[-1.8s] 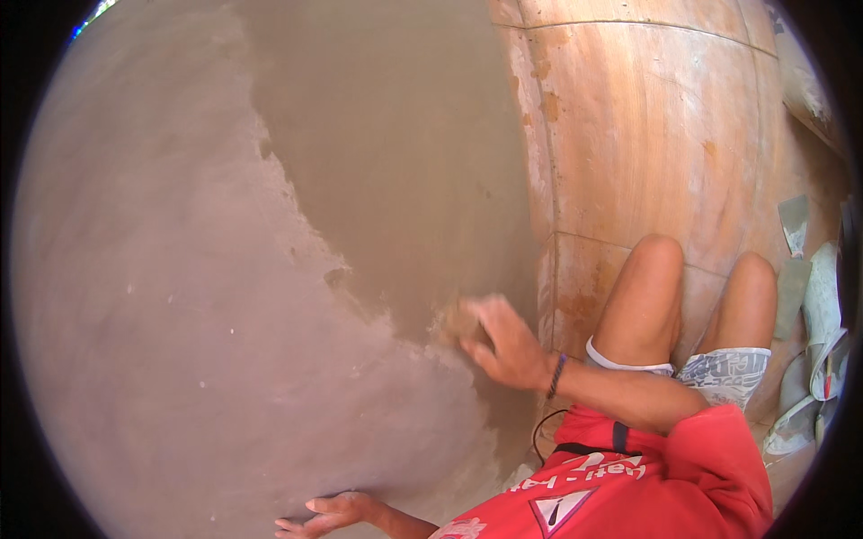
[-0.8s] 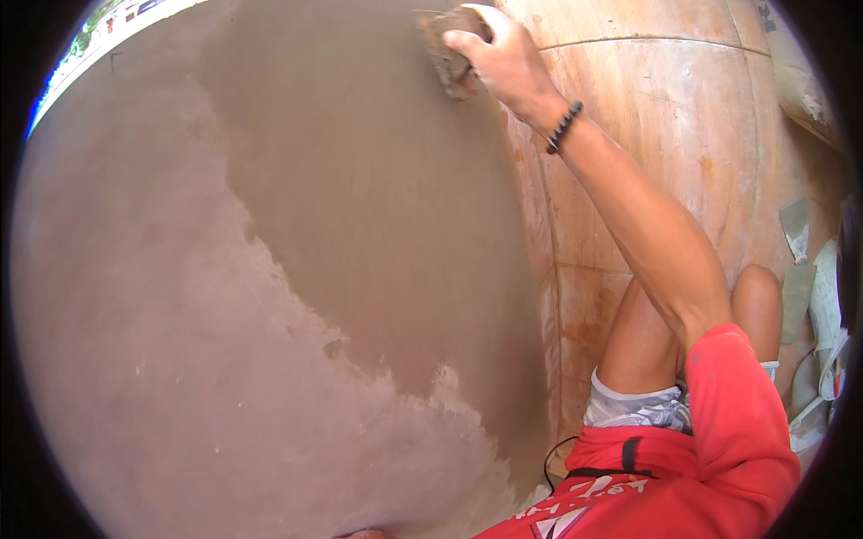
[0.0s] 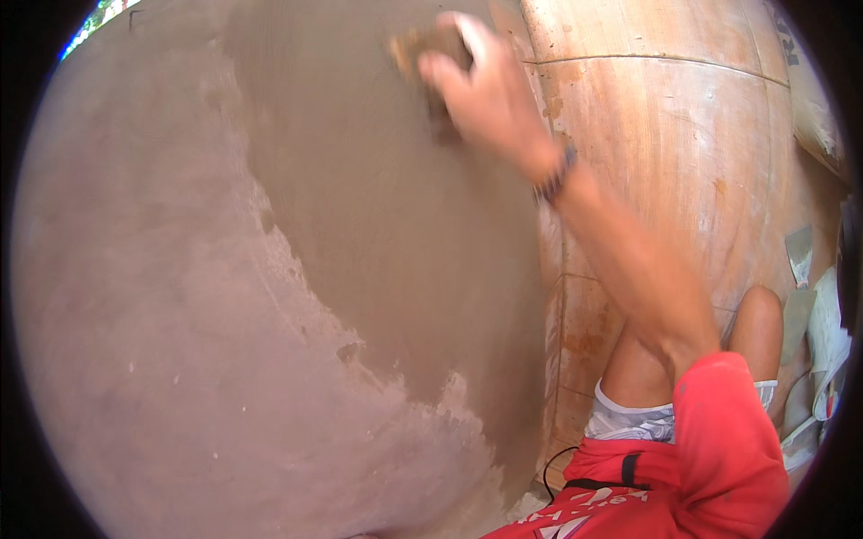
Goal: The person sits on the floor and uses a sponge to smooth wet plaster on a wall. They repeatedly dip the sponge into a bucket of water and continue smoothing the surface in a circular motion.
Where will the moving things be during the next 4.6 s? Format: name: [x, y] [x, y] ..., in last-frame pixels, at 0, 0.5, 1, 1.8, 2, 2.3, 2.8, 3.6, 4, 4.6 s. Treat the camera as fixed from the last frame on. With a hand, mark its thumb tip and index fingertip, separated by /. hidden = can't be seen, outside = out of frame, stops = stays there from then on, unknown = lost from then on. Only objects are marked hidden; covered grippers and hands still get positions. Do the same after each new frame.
small wooden plastering float: [429, 70] [416, 2] [513, 300] outside outside [511, 144] [466, 109] outside [455, 51] [538, 160]
right hand: [439, 80]/[456, 46] outside [516, 309]/[520, 260] outside outside [514, 128]/[515, 91] [464, 88]/[473, 55] outside [440, 46]/[446, 20] [531, 169]/[535, 125]

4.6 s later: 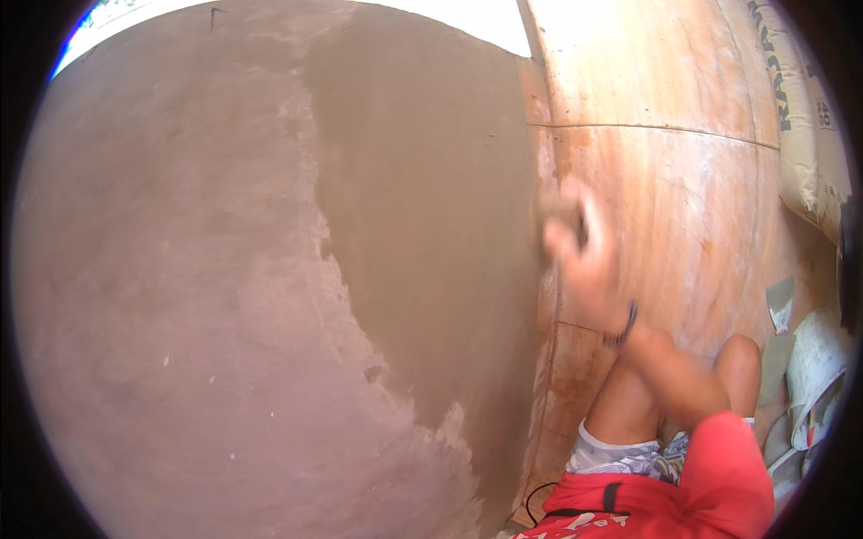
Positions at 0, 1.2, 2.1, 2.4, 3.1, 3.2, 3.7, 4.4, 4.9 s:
small wooden plastering float: [558, 218] [563, 247] [522, 354] [557, 105] [546, 93] [523, 86] [551, 118] [553, 141] [582, 169]
right hand: [552, 227]/[559, 187] [559, 254]/[568, 226] [529, 355]/[539, 315] [571, 80]/[578, 72] [549, 74]/[559, 57] [533, 68]/[540, 52] [558, 117]/[568, 102] [554, 145]/[564, 124] [578, 170]/[588, 148]

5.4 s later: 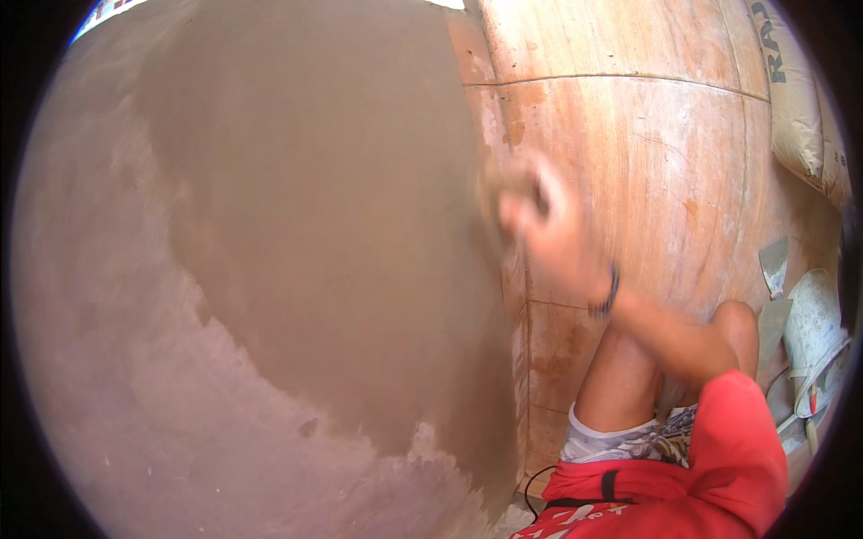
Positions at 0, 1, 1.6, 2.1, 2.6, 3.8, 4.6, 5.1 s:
small wooden plastering float: [508, 197] [368, 366] [384, 378] [484, 457] hidden [830, 329] hidden [604, 423]
right hand: [503, 204]/[504, 160] [380, 378]/[371, 325] [398, 414]/[393, 375] [499, 464]/[498, 436] unknown

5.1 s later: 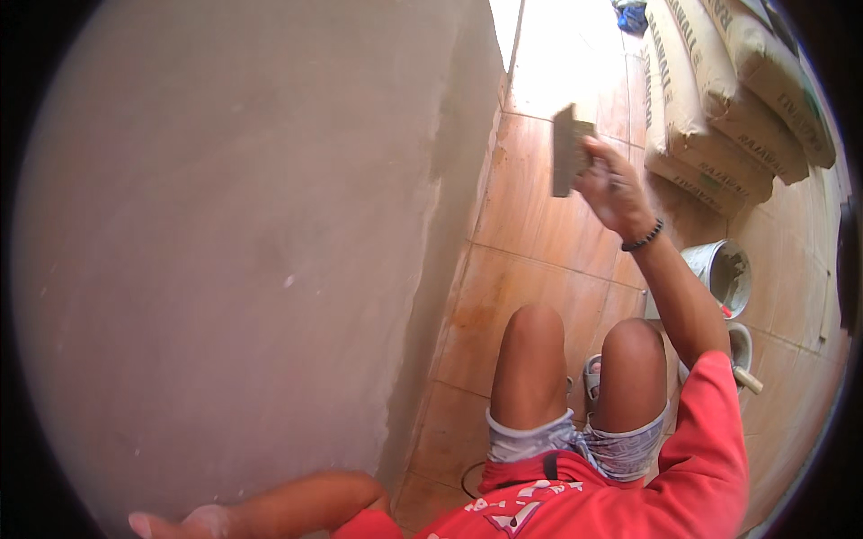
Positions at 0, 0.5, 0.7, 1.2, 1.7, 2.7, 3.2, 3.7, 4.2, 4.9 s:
small wooden plastering float: [570, 150] [433, 181] [450, 251] [459, 219] [458, 188] [454, 161] [444, 182] [430, 224] [456, 106] [427, 304]
right hand: [591, 139]/[567, 132] [433, 192]/[439, 162] [460, 263]/[458, 234] [462, 231]/[468, 199] [458, 202]/[465, 171] [458, 167]/[467, 145] [443, 193]/[452, 165] [433, 245]/[440, 208] [472, 85]/[473, 79] [435, 308]/[428, 285]

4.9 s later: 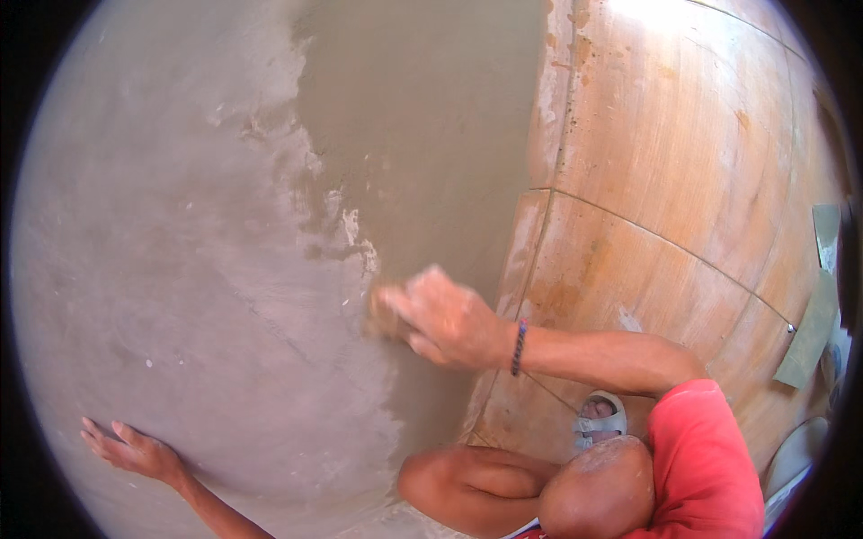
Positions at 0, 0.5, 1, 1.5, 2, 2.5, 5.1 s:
small wooden plastering float: [388, 310] [441, 218] [496, 157] [501, 93] outside [492, 133] [560, 36]
right hand: [409, 314]/[391, 282] [445, 242]/[439, 208] [494, 167]/[495, 145] [498, 102]/[501, 85] outside [504, 157]/[501, 110] [557, 21]/[556, 16]

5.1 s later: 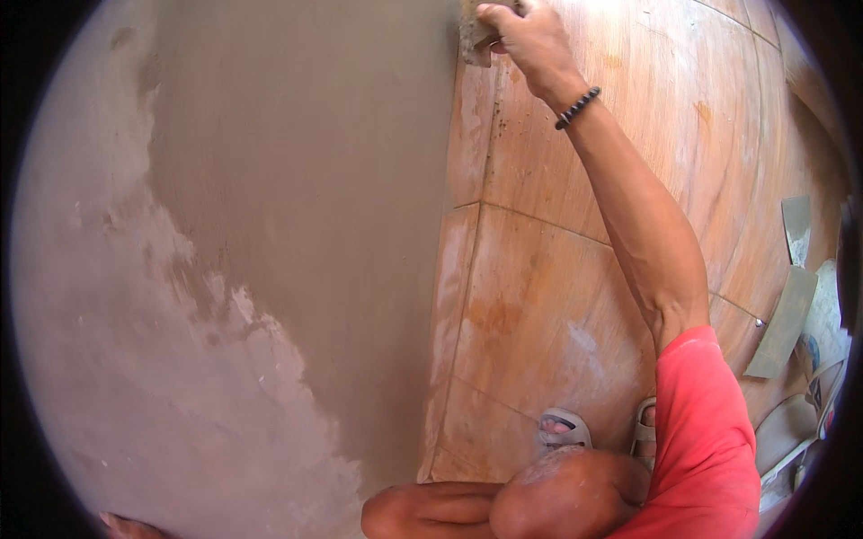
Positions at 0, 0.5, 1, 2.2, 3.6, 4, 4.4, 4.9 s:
small wooden plastering float: [483, 30] [404, 237] [351, 410] [240, 187] [218, 235] [247, 18] [188, 37] [163, 61]
right hand: [480, 13]/[479, 7] [409, 261]/[410, 209] [382, 408]/[348, 381] [263, 246]/[246, 170] [257, 263]/[230, 200] [234, 20]/outside [212, 100]/[202, 38] [191, 84]/[182, 31]

